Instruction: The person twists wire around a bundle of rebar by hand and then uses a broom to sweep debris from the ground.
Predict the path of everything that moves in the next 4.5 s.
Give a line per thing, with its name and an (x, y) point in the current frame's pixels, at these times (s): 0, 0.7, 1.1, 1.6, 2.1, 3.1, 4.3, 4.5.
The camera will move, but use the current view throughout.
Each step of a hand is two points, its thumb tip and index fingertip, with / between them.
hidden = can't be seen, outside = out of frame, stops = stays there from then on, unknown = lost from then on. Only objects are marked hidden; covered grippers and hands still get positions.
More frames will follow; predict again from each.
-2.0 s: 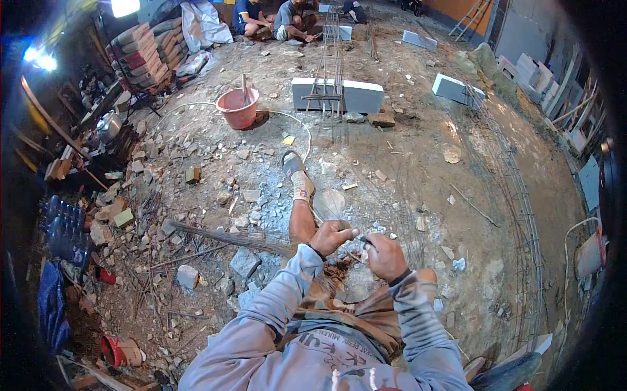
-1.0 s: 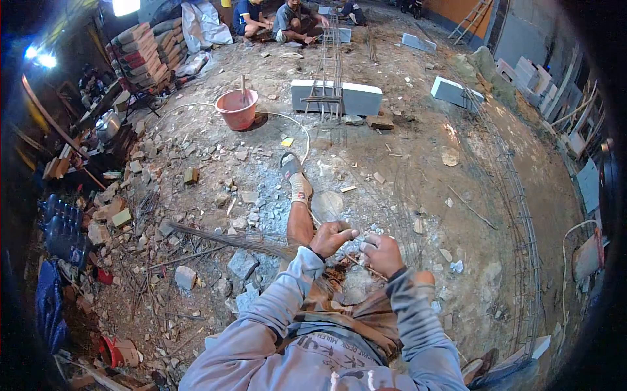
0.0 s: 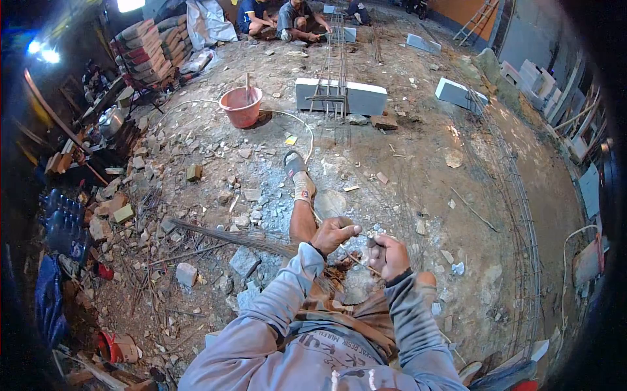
thin tie wire strands: (365, 236) (369, 231) (361, 259) (356, 257) (356, 248) (325, 253) (323, 233) (311, 254)
left hand: (359, 227)/(353, 237) (364, 222)/(359, 232) (357, 231)/(353, 238) (344, 224)/(343, 231) (333, 218)/(332, 221) (311, 205)/(310, 204) (280, 194)/(280, 194) (278, 195)/(277, 195)
right hand: (375, 242)/(371, 240) (378, 240)/(375, 236) (368, 282)/(365, 286) (369, 286)/(365, 286) (382, 276)/(378, 280) (341, 307)/(339, 303) (375, 274)/(372, 267) (354, 306)/(345, 305)

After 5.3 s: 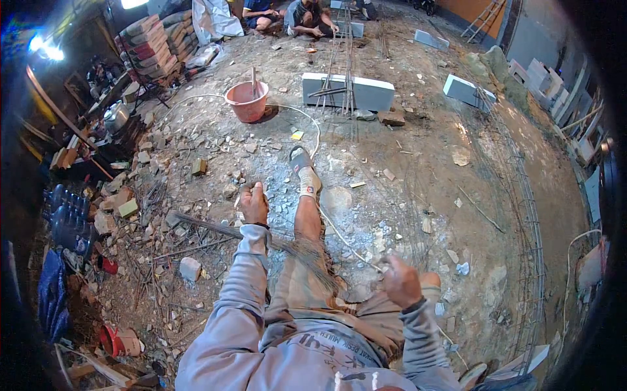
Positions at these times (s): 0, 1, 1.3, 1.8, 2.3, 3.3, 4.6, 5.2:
thin tie wire strands: (323, 225) (319, 225) (297, 253) (297, 260) (291, 255) (290, 258) (319, 248) (307, 245)
left hand: (259, 183)/(261, 184) (244, 180)/(248, 182) (241, 178)/(244, 181) (232, 175)/(236, 178) (220, 166)/(224, 170) (206, 164)/(208, 169) (196, 180)/(191, 183) (180, 187)/(181, 191)
right hand: (381, 273)/(378, 265) (394, 286)/(388, 280) (367, 322)/(358, 316) (376, 335)/(364, 335) (375, 335)/(364, 327) (392, 341)/(384, 334) (459, 309)/(453, 302) (462, 299)/(461, 296)

